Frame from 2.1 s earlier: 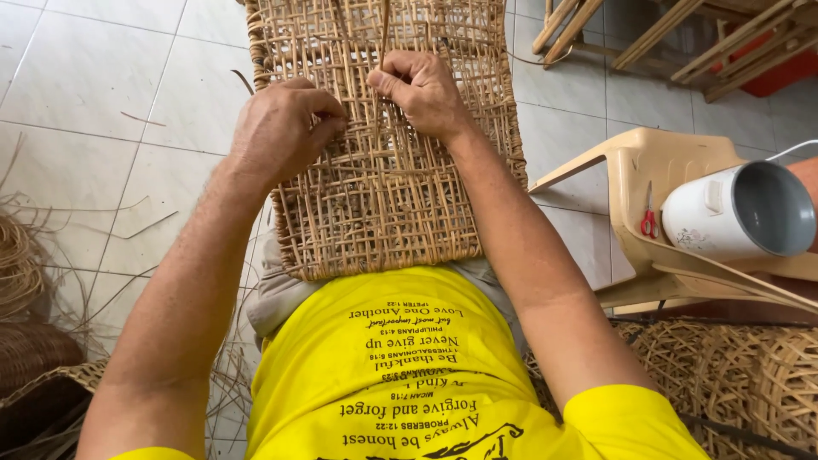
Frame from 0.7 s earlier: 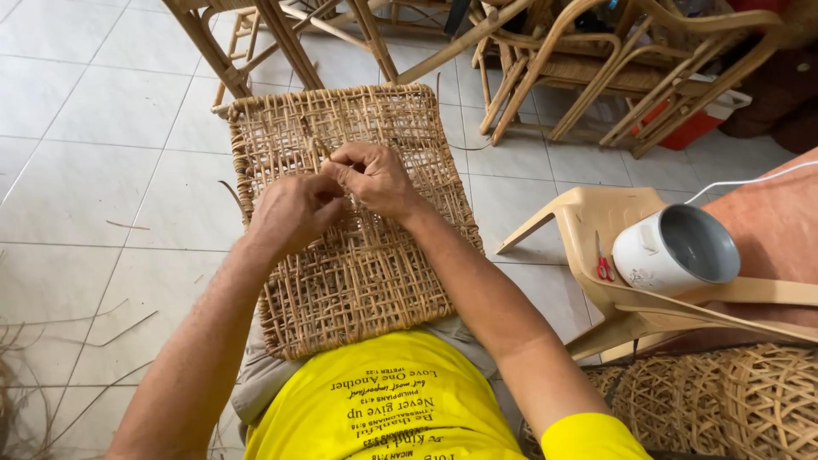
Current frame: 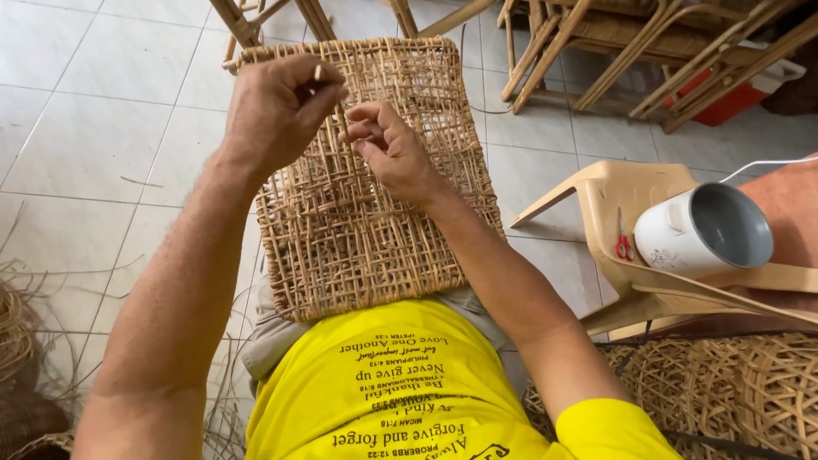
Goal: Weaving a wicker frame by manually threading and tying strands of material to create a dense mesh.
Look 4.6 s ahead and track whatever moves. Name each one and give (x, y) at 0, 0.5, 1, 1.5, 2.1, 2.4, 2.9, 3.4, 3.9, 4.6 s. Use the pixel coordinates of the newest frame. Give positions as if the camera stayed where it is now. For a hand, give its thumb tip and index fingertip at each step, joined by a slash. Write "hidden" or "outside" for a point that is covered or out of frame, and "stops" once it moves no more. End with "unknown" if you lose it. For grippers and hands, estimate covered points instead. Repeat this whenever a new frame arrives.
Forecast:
woven wicker frame: (368, 176) (363, 157) stops
thin rattan strand: (330, 100) (335, 115) (332, 91) (348, 115) (359, 144) (362, 137) (362, 135) (362, 132) (359, 140) (352, 151)
left hand: (336, 85)/(335, 89) (345, 94)/(344, 92) (336, 41)/(336, 62) (340, 97)/(341, 104) (340, 171)/(335, 166) (335, 184)/(332, 174) (340, 180)/(343, 169) (345, 150)/(348, 146) (339, 161)/(345, 155) (342, 154)/(335, 155)
right hand: (361, 147)/(350, 119) (349, 133)/(338, 128) (336, 110)/(330, 109) (359, 127)/(354, 121) (366, 127)/(363, 122) (363, 121)/(361, 117) (364, 125)/(360, 123) (362, 128)/(359, 124) (363, 139)/(360, 140) (358, 152)/(359, 160)

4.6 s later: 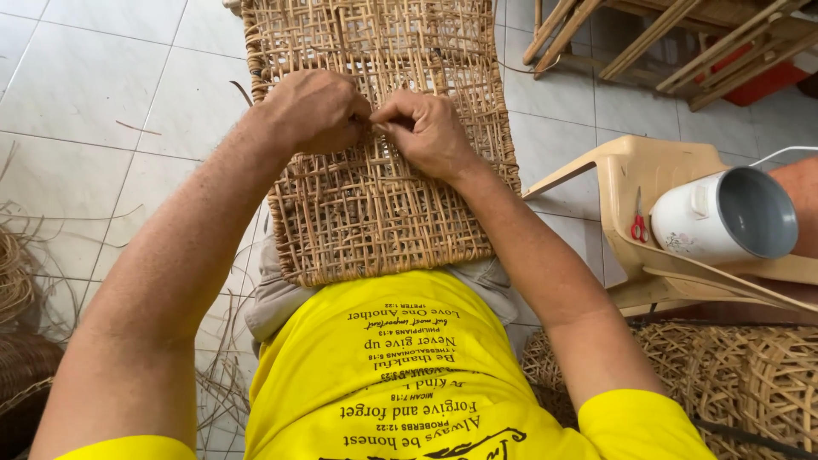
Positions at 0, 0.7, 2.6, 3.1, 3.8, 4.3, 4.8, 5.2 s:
thin rattan strand: (372, 121) (383, 131) (361, 88) (351, 68) (361, 53) (372, 38) (380, 67) (381, 69)
right hand: (380, 122)/(380, 132) (384, 131)/(386, 136) (391, 126)/(376, 113) (369, 106)/(364, 107) (364, 79)/(376, 90) (366, 23)/(361, 24) (385, 32)/(381, 27) (385, 29)/(379, 28)

